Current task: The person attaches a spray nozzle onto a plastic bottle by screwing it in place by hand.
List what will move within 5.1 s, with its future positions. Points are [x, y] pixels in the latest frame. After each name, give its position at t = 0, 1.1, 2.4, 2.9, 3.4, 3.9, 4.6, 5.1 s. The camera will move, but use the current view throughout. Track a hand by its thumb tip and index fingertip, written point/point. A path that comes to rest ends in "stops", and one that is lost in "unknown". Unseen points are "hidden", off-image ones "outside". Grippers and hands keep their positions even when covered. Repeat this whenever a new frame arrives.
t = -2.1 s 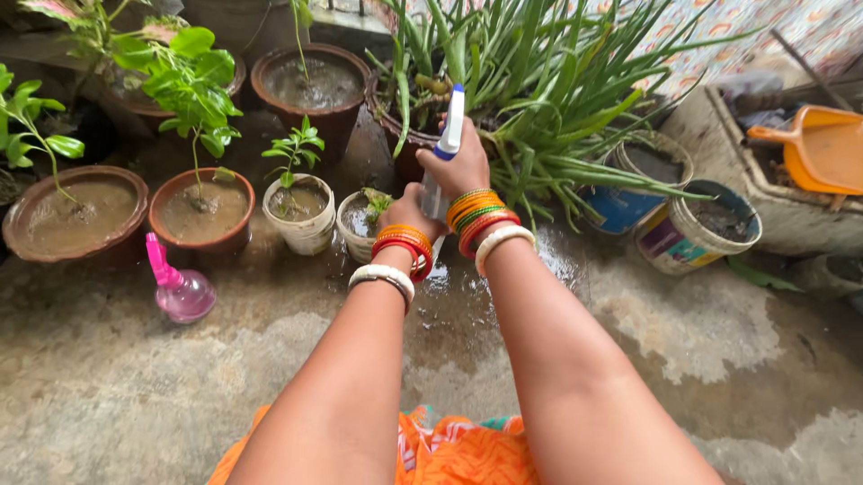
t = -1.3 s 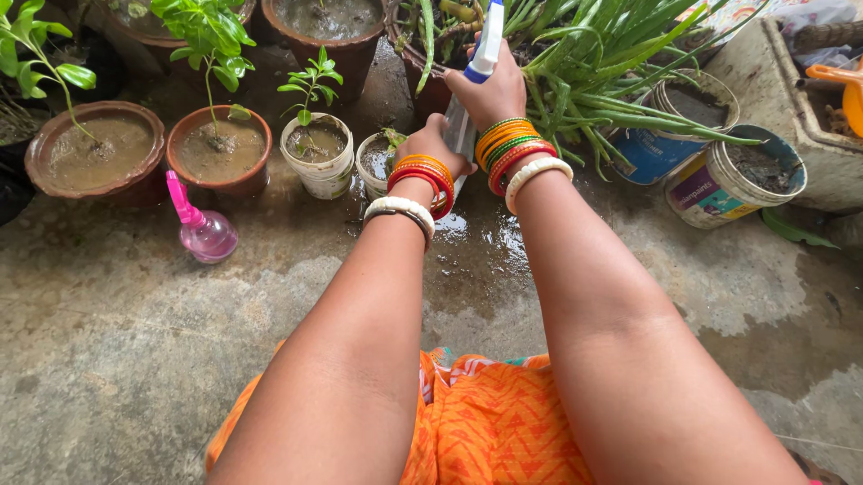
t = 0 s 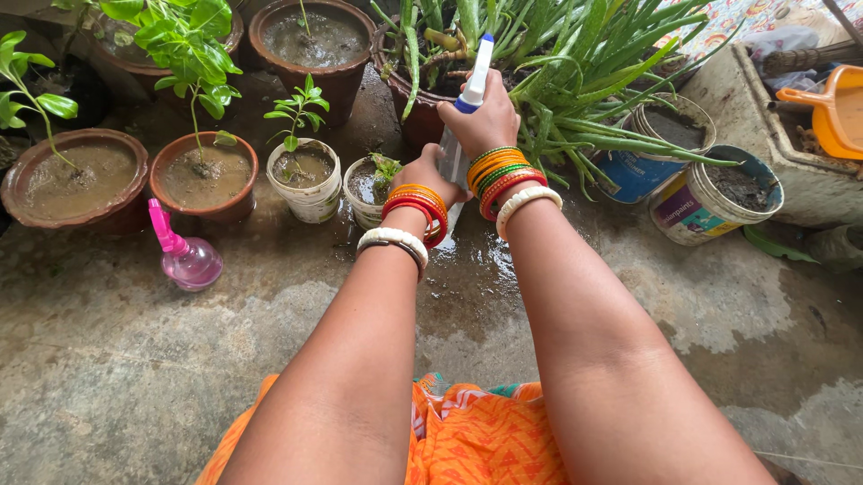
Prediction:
clear spray bottle with white and blue nozzle: [457, 141] [457, 140] [460, 143] [461, 145] [458, 147] [464, 142] [443, 136] [434, 140]
left hand: [468, 197]/[438, 156] [469, 197]/[439, 153] [470, 201]/[440, 157] [468, 200]/[445, 159] [473, 195]/[447, 158] [481, 194]/[443, 156] [462, 185]/[424, 155] [456, 192]/[415, 154]
right hand: [443, 105]/[473, 79] [443, 105]/[472, 84] [444, 108]/[478, 80] [438, 118]/[467, 80] [440, 113]/[470, 93] [447, 108]/[478, 94] [423, 104]/[447, 85] [412, 103]/[438, 85]

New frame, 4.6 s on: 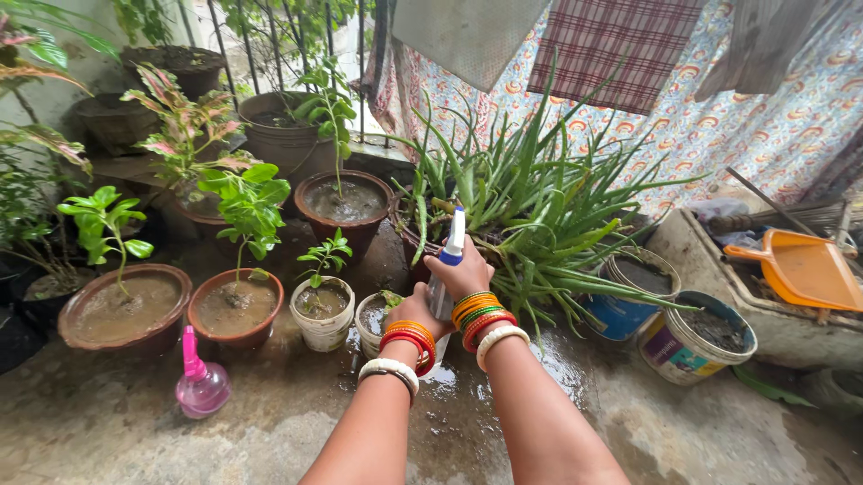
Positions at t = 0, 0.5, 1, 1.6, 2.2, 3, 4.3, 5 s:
clear spray bottle with white and blue nozzle: [444, 286] [435, 290] [422, 294] [469, 278] [486, 298] [481, 291] [463, 291] [463, 293]
left hand: [459, 327]/[427, 301] [454, 333]/[419, 300] [437, 344]/[403, 300] [482, 294]/[457, 282] [497, 332]/[476, 305] [491, 330]/[467, 300] [468, 335]/[445, 298] [467, 338]/[444, 300]
right hand: [428, 261]/[447, 247] [419, 260]/[440, 247] [404, 256]/[439, 242] [453, 247]/[485, 224] [482, 268]/[513, 252] [473, 261]/[501, 249] [454, 265]/[482, 252] [452, 265]/[479, 253]

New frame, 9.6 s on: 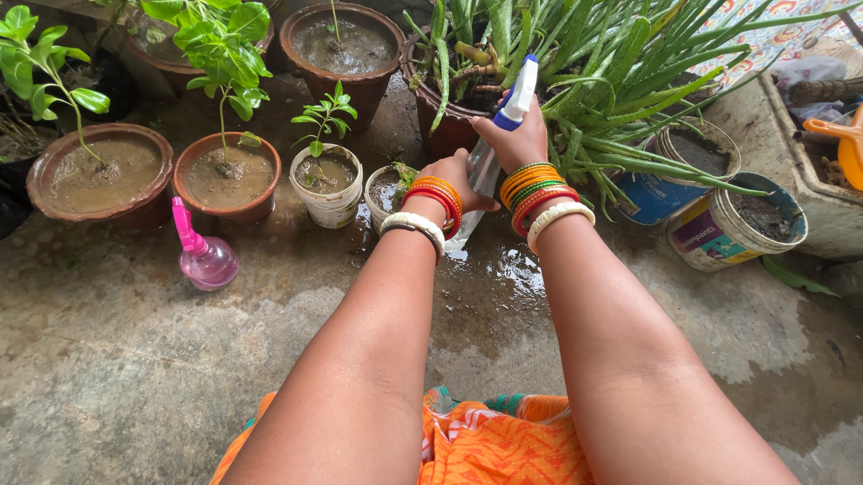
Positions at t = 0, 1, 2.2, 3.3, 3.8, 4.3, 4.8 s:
clear spray bottle with white and blue nozzle: [488, 155] [487, 155] [464, 139] [354, 146] [351, 151] [366, 166] [360, 152]
left hand: [496, 213]/[463, 165] [497, 213]/[463, 167] [473, 203]/[438, 151] [370, 184]/[345, 158] [374, 197]/[344, 177] [388, 214]/[356, 189] [383, 194]/[361, 161]
right hand: [476, 120]/[509, 99] [475, 123]/[504, 103] [443, 105]/[483, 75] [327, 115]/[348, 87] [318, 114]/[344, 81] [329, 131]/[365, 79] [325, 122]/[346, 86]

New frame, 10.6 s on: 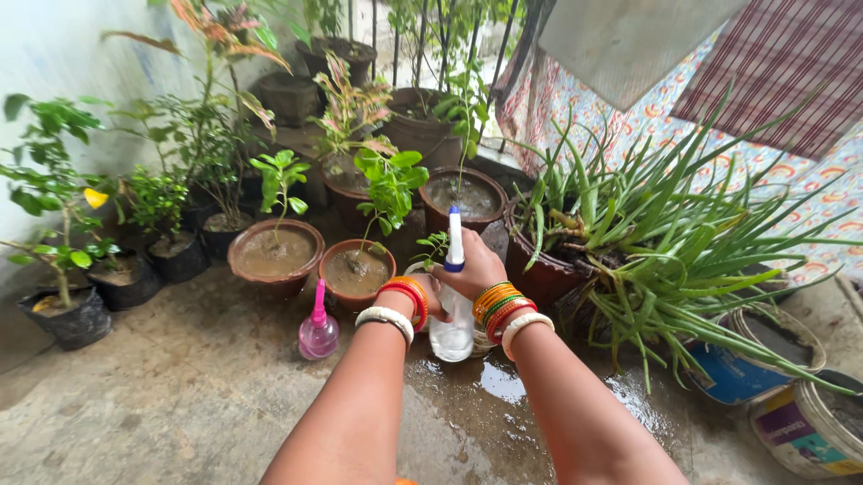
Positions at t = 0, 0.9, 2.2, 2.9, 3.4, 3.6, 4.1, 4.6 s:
clear spray bottle with white and blue nozzle: [453, 290] [430, 325] [416, 367] [420, 359] [423, 358] [423, 363] stops
left hand: [448, 324]/[435, 289] [396, 341]/[400, 312] [425, 369]/[414, 365] [429, 358]/[421, 349] [433, 363]/[422, 354] [433, 364]/[423, 358] stops
right hand: [433, 270]/[454, 229] [414, 306]/[442, 268] [401, 341]/[417, 324] [408, 332]/[428, 315] [411, 335]/[432, 315] [409, 341]/[430, 322] stops

